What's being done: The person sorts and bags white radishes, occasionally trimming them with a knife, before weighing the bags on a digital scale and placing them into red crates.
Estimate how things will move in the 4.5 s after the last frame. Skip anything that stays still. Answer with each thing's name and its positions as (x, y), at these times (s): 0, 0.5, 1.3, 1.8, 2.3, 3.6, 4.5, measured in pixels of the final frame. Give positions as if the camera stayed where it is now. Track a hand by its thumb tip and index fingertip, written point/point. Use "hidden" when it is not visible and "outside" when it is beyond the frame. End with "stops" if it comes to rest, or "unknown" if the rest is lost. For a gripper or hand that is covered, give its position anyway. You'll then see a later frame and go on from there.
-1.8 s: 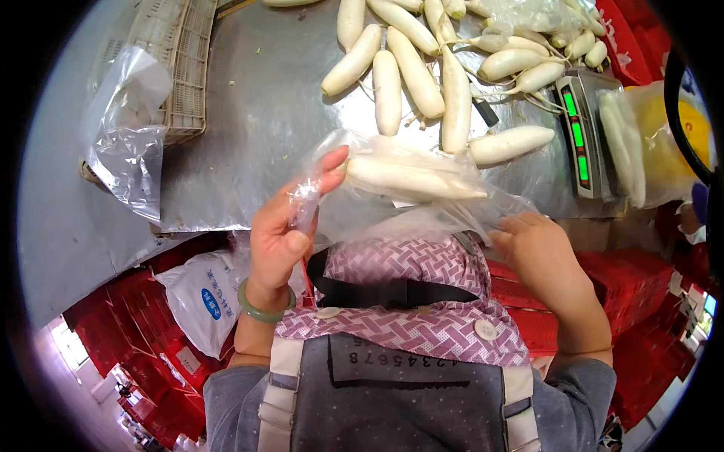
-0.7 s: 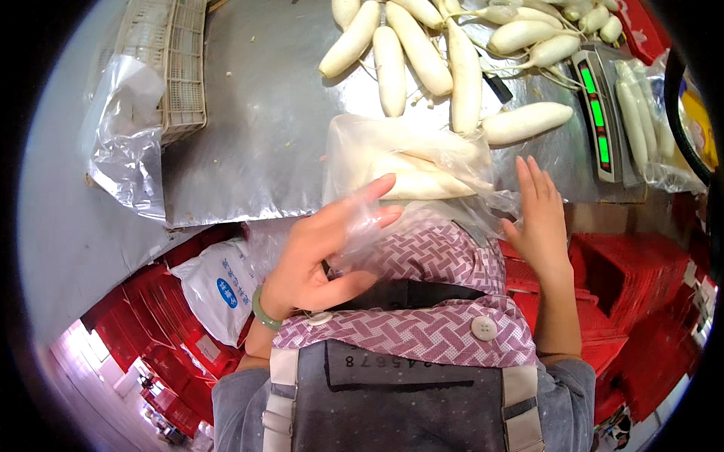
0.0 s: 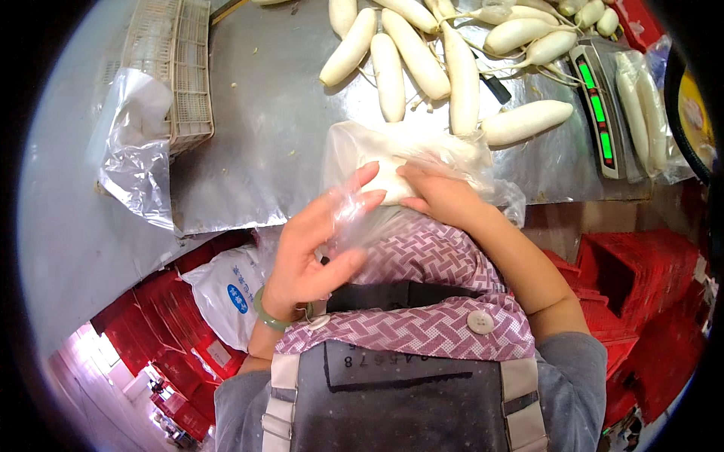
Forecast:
clear plastic bag of radishes: (407, 175) (399, 168) (422, 140) outside outside outside outside
clear plastic bag: outside outside outside outside outside outside (322, 152)
left hand: (358, 256)/(377, 197) (332, 203)/(338, 165) (407, 221)/(420, 202) (308, 131)/(294, 99) (358, 133)/(346, 103) (392, 120)/(379, 89) (252, 172)/(269, 145)
right hand: (412, 198)/(406, 174) (400, 166)/(401, 153) (388, 182)/(374, 165) unknown

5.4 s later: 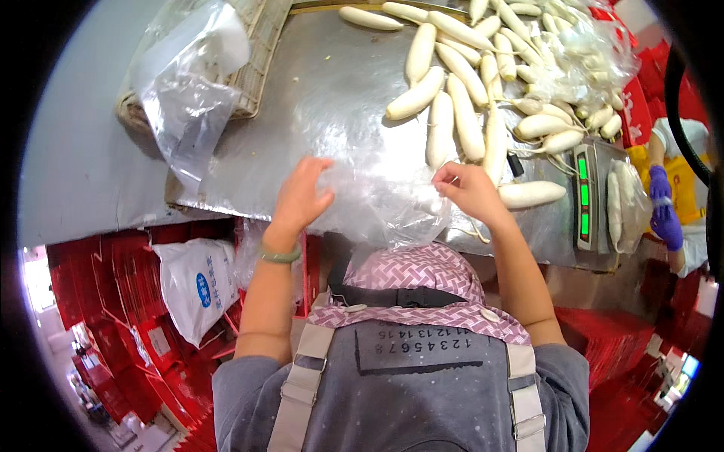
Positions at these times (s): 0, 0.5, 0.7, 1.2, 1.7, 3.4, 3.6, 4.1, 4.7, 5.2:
clear plastic bag: (379, 201) (309, 172) (322, 142) (323, 128) (306, 146) stops
white radish with yellowish top: (440, 128) (440, 128) (443, 123) (507, 123) (515, 138) (578, 218) (608, 320) (559, 437) hidden hidden
left hand: (329, 190)/(328, 164) (263, 186)/(264, 173) (286, 185)/(288, 170) (328, 143)/(306, 135) (490, 181)/(469, 121) (510, 243)/(521, 218) (521, 217)/(526, 184) (464, 150)/(466, 135) (441, 170)/(443, 138) (370, 175)/(353, 140)
right hand: (441, 187)/(441, 185) (428, 150)/(452, 139) (426, 149)/(454, 132) (487, 188)/(527, 135) (486, 198)/(526, 147) (530, 250)/(568, 239) (562, 318)/(573, 328) (554, 433)/(546, 432) (605, 371)/(608, 372) (485, 170)/(495, 153)

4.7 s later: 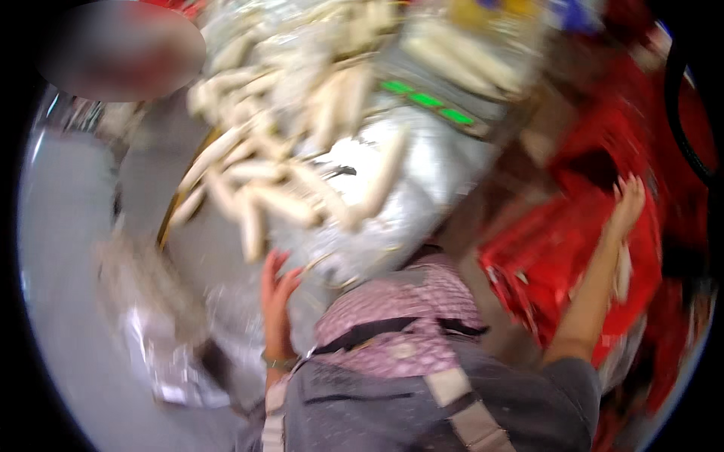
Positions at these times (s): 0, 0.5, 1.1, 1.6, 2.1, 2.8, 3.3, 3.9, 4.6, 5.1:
clear plastic bag: (240, 322) (240, 322) (240, 322) (240, 322) (240, 322) (240, 322) (240, 322) (240, 322) (268, 301) (306, 282)
long white radish: (283, 203) (283, 203) (298, 219) (285, 282) (274, 316) (268, 324) (271, 329) (300, 295) (307, 303) (311, 252)
left hand: (290, 277)/(274, 251) (272, 320)/(248, 309) (281, 305)/(282, 285) (281, 283)/(281, 256) (249, 307)/(249, 284) (244, 335)/(248, 295) (265, 347)/(254, 301) (276, 334)/(235, 337) (241, 370)/(248, 337) (287, 331)/(294, 311)
right hand: (631, 182)/(635, 175) (335, 210)/(326, 190) (326, 197)/(302, 227) (318, 265)/(310, 272) (327, 328)/(311, 302) (311, 316)/(290, 261) (346, 334)/(311, 297) (321, 305)/(318, 280) (336, 282)/(321, 303) (310, 267)/(313, 260)

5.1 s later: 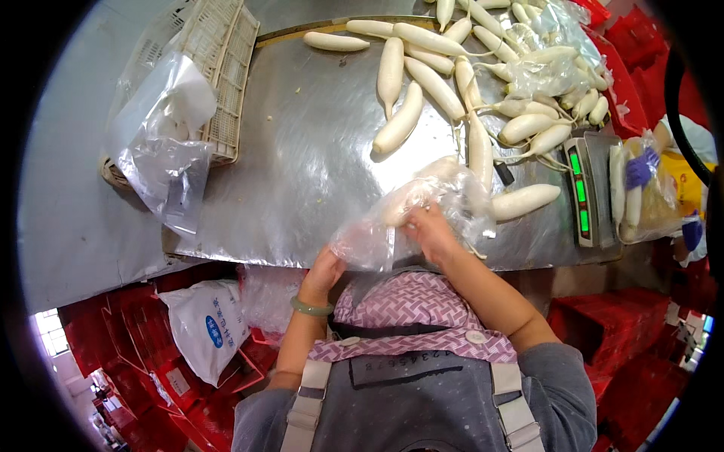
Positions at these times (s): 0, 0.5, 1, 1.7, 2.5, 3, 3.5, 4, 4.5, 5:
clear plastic bag: (409, 215) (376, 192) (377, 182) (390, 191) (390, 191) (390, 191) (380, 190) (399, 195) (410, 193) (415, 193)
long white radish: (419, 192) (394, 182) stops
tapered white radish: (434, 87) (434, 87) (441, 105) (487, 177) (490, 199) (463, 241) (421, 241) (429, 211) (423, 204) (433, 203)
left hand: (342, 237)/(361, 223) (330, 247)/(326, 217) (308, 267)/(267, 199) (484, 186)/(468, 162) (476, 189)/(454, 137) (457, 204)/(458, 168) (335, 231)/(323, 221) (358, 235)/(351, 203) (394, 251)/(385, 211) (381, 239)/(371, 195)
right hand: (412, 203)/(409, 198) (443, 100)/(447, 84) (449, 106)/(438, 115) (500, 235)/(515, 182) (508, 254)/(531, 212) (468, 294)/(446, 248) (426, 220)/(400, 250) (433, 190)/(411, 197) (425, 187)/(409, 194) (431, 207)/(437, 199)

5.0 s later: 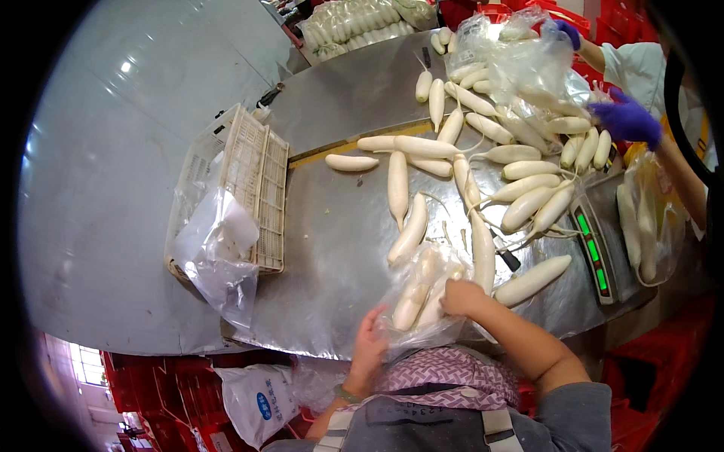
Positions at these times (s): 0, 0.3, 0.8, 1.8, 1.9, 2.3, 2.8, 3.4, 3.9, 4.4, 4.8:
clear plastic bag: (424, 296) (406, 293) (425, 289) (423, 296) (413, 299) (408, 292) (397, 314) (397, 314) (397, 314) (397, 314) (378, 316)
long white radish: (414, 290) (414, 290) (432, 271) (417, 269) stops
tapered white radish: (439, 303) (435, 312) (442, 300) (427, 295) stops
white radish with long root: (427, 147) (427, 147) (427, 147) (440, 154) (452, 159) (509, 195) (436, 273) (376, 315) (417, 336) (449, 327) (406, 324)
left hand: (389, 338)/(381, 304) (375, 334)/(370, 313) (341, 342)/(341, 340) (356, 348)/(338, 318) (348, 354)/(334, 321) (336, 324)/(326, 303) (368, 319)/(368, 287) (365, 352)/(345, 291) (397, 377)/(398, 378) (405, 362)/(424, 358) (348, 326)/(328, 310)
right hand: (440, 306)/(448, 296) (416, 263)/(423, 224) (457, 242)/(479, 211) (441, 172)/(450, 171) (456, 168)/(450, 178) (532, 257)/(488, 226) (484, 286)/(484, 265) (538, 289)/(548, 275) (477, 324)/(446, 280) (461, 338)/(454, 272) (400, 348)/(394, 277)

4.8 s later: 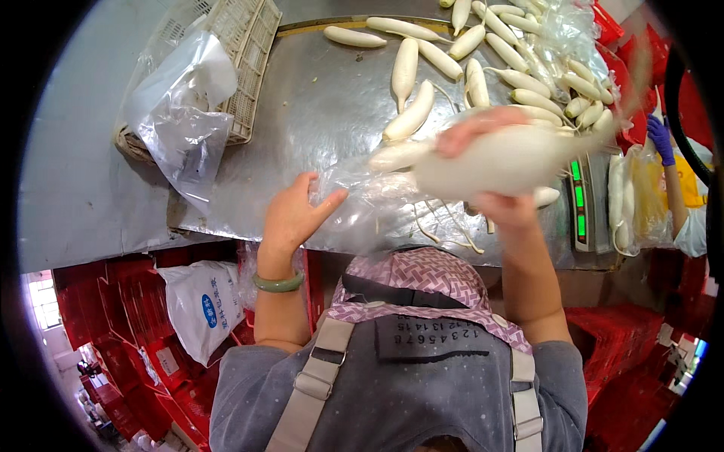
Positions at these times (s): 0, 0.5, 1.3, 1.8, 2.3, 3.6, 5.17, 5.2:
clear plastic bag: (373, 192) (393, 185) (430, 183) (468, 164) (478, 191) (573, 60) (552, 56) (552, 56)
white radish with long root: (503, 160) (404, 169) (441, 161) (494, 161) hidden hidden hidden hidden
left hand: (338, 199)/(311, 180) (336, 196)/(339, 177) (386, 236)/(388, 200) (270, 173)/(271, 153) (435, 225)/(434, 201) (360, 235)/(353, 208) (163, 114)/(150, 100) (163, 113)/(150, 101)
right hand: (473, 200)/(478, 109) (418, 187)/(401, 162) (479, 157)/(491, 136) (545, 133)/(535, 140) (399, 238)/(392, 228) (594, 34)/(588, 32) (404, 200)/(396, 194) (406, 199)/(398, 193)

